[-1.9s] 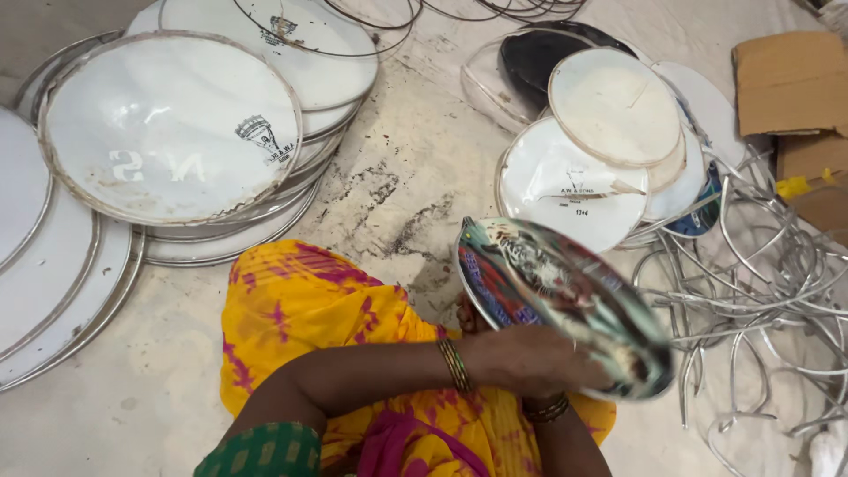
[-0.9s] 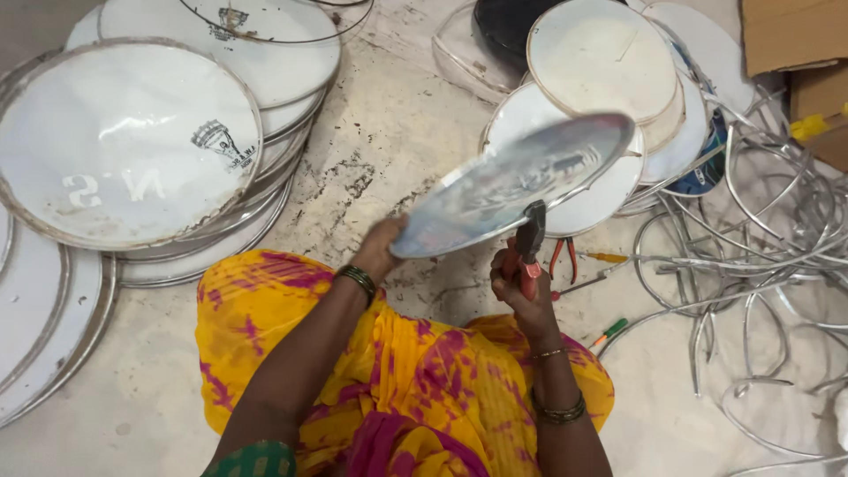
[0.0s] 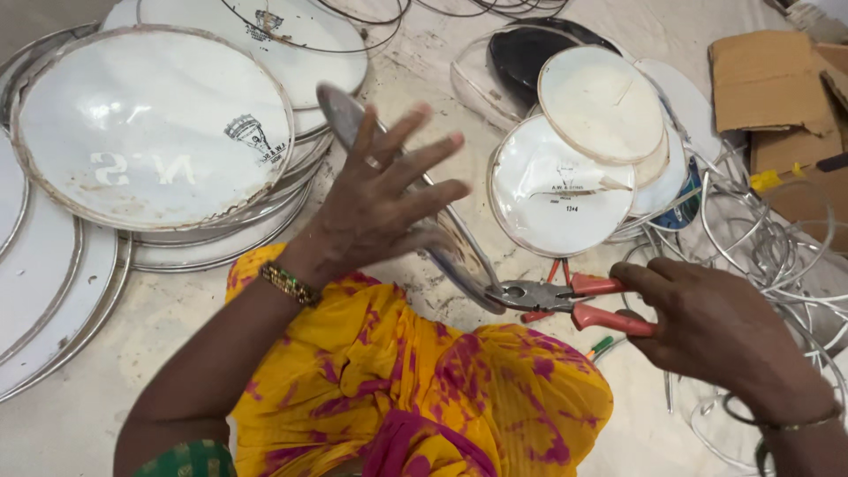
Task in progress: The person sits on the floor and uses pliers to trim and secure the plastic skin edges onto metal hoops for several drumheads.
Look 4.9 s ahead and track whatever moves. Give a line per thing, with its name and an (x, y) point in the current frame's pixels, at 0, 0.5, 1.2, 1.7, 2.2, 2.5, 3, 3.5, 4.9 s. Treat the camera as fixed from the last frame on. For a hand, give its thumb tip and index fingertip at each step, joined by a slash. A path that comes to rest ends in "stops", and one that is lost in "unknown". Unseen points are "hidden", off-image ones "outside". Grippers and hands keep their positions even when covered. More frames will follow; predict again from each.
tiger-print drumhead: (413, 201) (438, 214) (423, 220) (418, 225) (412, 209) stops
large red-handled pliers: (570, 299) (571, 222) (549, 227) (538, 231) (536, 222) (532, 224) (536, 219) (542, 221) (567, 220)
left hand: (450, 241)/(445, 184) (460, 183)/(432, 177) (428, 184)/(392, 182) (409, 189)/(375, 184) (418, 175)/(383, 177) (415, 172)/(383, 174) (463, 188)/(451, 172) (468, 185)/(456, 175) (475, 190)/(461, 176)
right hand: (626, 329)/(616, 279) (605, 239)/(640, 228) (613, 280)/(594, 208) (590, 287)/(579, 209) (560, 270)/(572, 208) (556, 273)/(571, 216) (572, 246)/(567, 206) (584, 252)/(573, 240) (611, 237)/(617, 226)

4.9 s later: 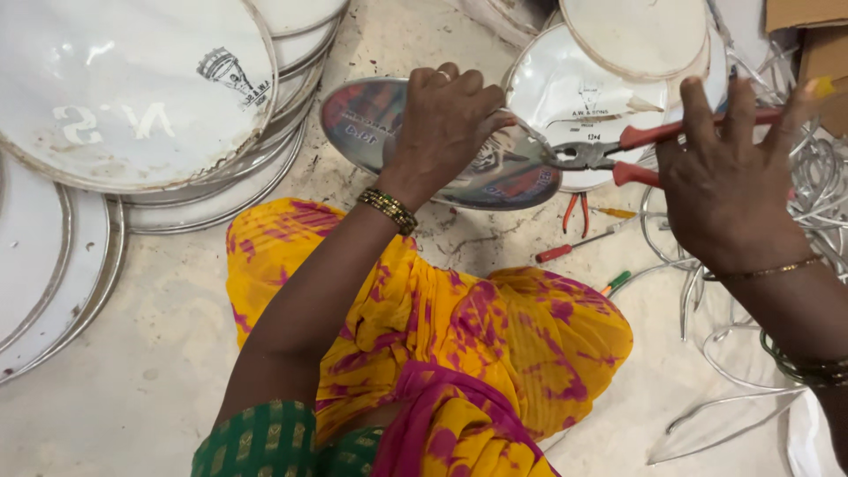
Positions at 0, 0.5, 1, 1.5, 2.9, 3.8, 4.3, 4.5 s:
tiger-print drumhead: (441, 144) (442, 144) (446, 145) (427, 142) (377, 152) (384, 142) (412, 155) (413, 160)
large red-handled pliers: (619, 156) (627, 152) (616, 151) (574, 151) (495, 152) (482, 148) (484, 197) (495, 211)
left hand: (516, 125)/(499, 107) (514, 125)/(497, 105) (518, 129)/(503, 110) (488, 111)/(466, 98) (378, 102)/(366, 96) (380, 80)/(364, 72) (431, 125)/(396, 115) (429, 131)/(400, 124)
right hand: (673, 177)/(680, 163) (701, 192)/(672, 151) (692, 198)/(675, 168) (638, 206)/(638, 193) (515, 227)/(535, 130) (477, 203)/(518, 137) (503, 231)/(484, 219) (526, 262)/(479, 221)

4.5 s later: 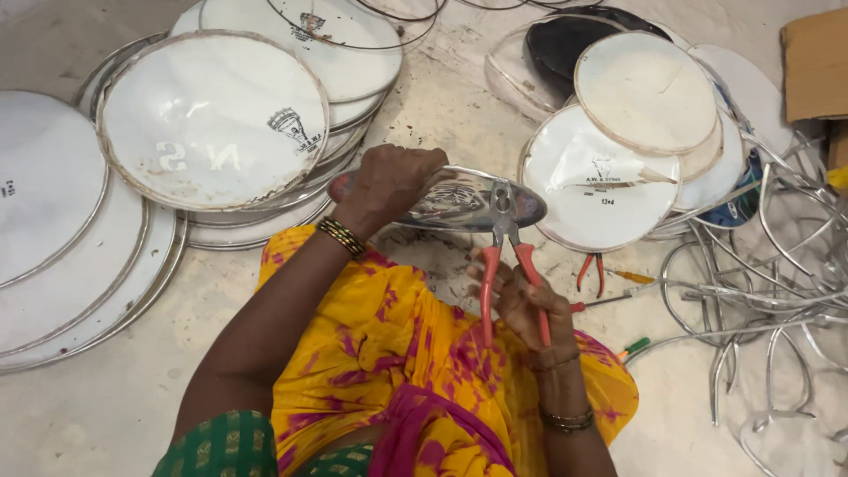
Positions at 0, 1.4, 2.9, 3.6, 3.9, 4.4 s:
tiger-print drumhead: (439, 199) (453, 161) (402, 133) (451, 132) stops
large red-handled pliers: (506, 246) (455, 282) (437, 269) (450, 253) (465, 248) (440, 260)
left hand: (453, 176)/(431, 170) (459, 196)/(443, 161) (381, 135)/(380, 121) (456, 127)/(447, 98) (459, 83)/(456, 77) (448, 129)/(441, 106)
right hand: (532, 292)/(493, 256) (453, 308)/(440, 281) (459, 310)/(427, 277) (458, 268)/(431, 250) (467, 269)/(446, 250) (441, 282)/(418, 249)

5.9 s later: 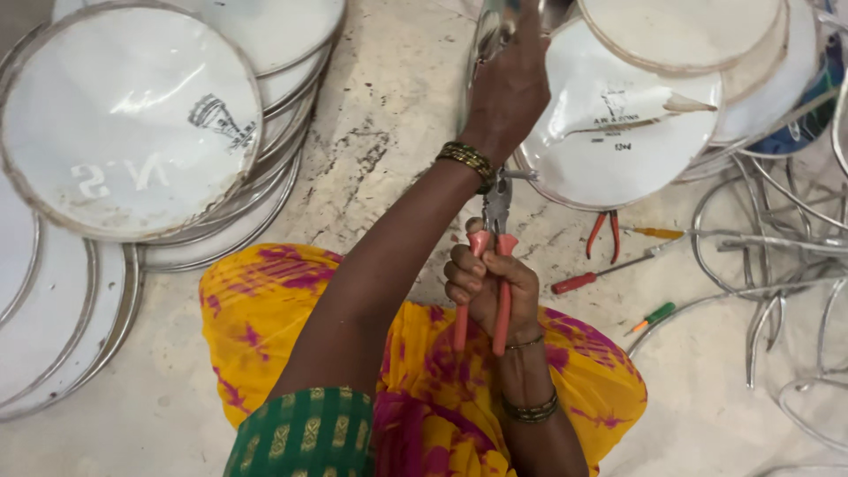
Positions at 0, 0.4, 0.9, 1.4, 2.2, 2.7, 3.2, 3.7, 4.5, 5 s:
tiger-print drumhead: (493, 60) (477, 77) (458, 97) (469, 85) (499, 137) (444, 92) (527, 50) (491, 73) (422, 117) (415, 243)
large red-handled pliers: (492, 238) (519, 281) (452, 269) (464, 248) (431, 279) (443, 267) (529, 242) (536, 280) (619, 281) (651, 268)
silver metal rim strip: (521, 174) (533, 213) (454, 241) (463, 216) (390, 261) (445, 288) (616, 239) (587, 295) (776, 257) (802, 181)
right hand: (491, 257)/(475, 236) (508, 310)/(489, 279) (447, 301)/(425, 247) (459, 262)/(439, 242) (419, 310)/(401, 285) (438, 278)/(410, 255) (526, 259)/(510, 242) (535, 305)/(509, 283) (592, 305)/(612, 271) (616, 280)/(620, 253)

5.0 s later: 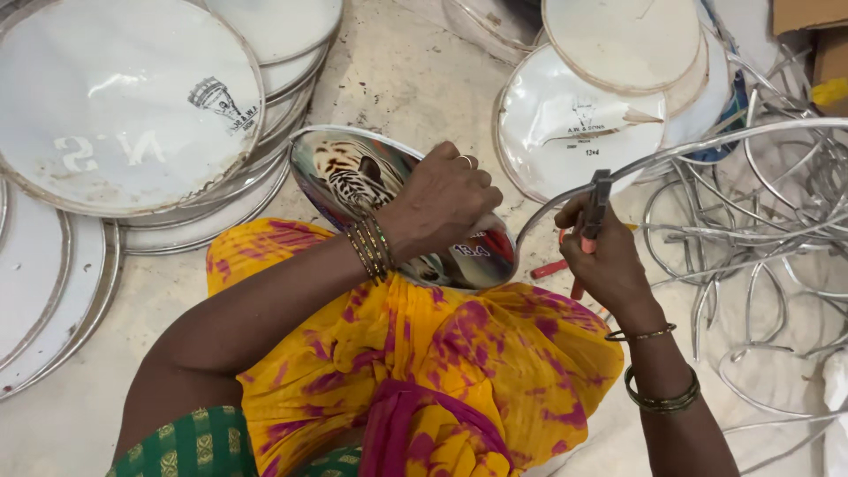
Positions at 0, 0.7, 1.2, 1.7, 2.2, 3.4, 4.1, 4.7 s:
tiger-print drumhead: (401, 207) (399, 203) (390, 200) (374, 204) (347, 184) (323, 198) (320, 190) (348, 196)
large red-handled pliers: (592, 225) (564, 215) (565, 283) (566, 337) (628, 245) (524, 290) (623, 233) (534, 212)
silver metal rim strip: (689, 147) (675, 138) (680, 288) (541, 336) (686, 224) (598, 283) (673, 204) (636, 106)
left hand: (502, 229)/(477, 209) (496, 223)/(474, 203) (472, 292)/(447, 276) (446, 267)/(429, 261) (376, 190)/(335, 182) (409, 262)/(388, 255) (333, 172)/(310, 176) (366, 180)/(310, 163)
right hand: (567, 238)/(568, 216) (571, 239)/(571, 221) (567, 306)/(563, 282) (589, 333)/(580, 318) (601, 254)/(609, 240) (538, 309)/(530, 287) (580, 248)/(584, 232) (508, 230)/(520, 216)

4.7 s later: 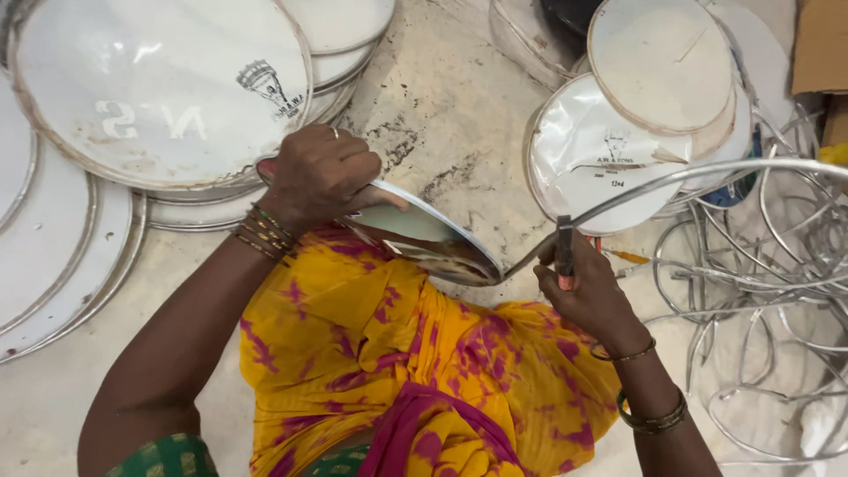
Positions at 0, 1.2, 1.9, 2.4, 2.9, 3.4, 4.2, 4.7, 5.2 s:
tiger-print drumhead: (384, 223) (345, 244) (412, 230) (429, 242) (419, 255) (393, 225) (394, 231) (384, 242) (366, 208)
large red-handled pliers: (564, 258) (619, 347) (612, 305) (636, 321) (669, 353) (666, 305) (586, 314) (599, 336) (661, 293)
silver metal rim strip: (689, 172) (695, 343) (741, 281) (772, 282) (789, 328) (775, 300) (737, 286) (707, 329) (722, 277)
left hand: (406, 209)/(350, 183) (441, 279)/(419, 279) (467, 235)/(443, 232) (518, 299)/(483, 262) (512, 299)/(486, 290) (460, 244)/(421, 224) (483, 289)/(466, 282) (472, 283)/(450, 279) (402, 189)/(368, 189)
right hand: (535, 272)/(549, 260) (599, 351)/(609, 337) (581, 316)/(587, 303) (599, 321)/(610, 317) (646, 353)/(662, 348) (625, 311)/(628, 304) (576, 325)/(575, 308) (596, 328)/(604, 332) (633, 288)/(650, 293)

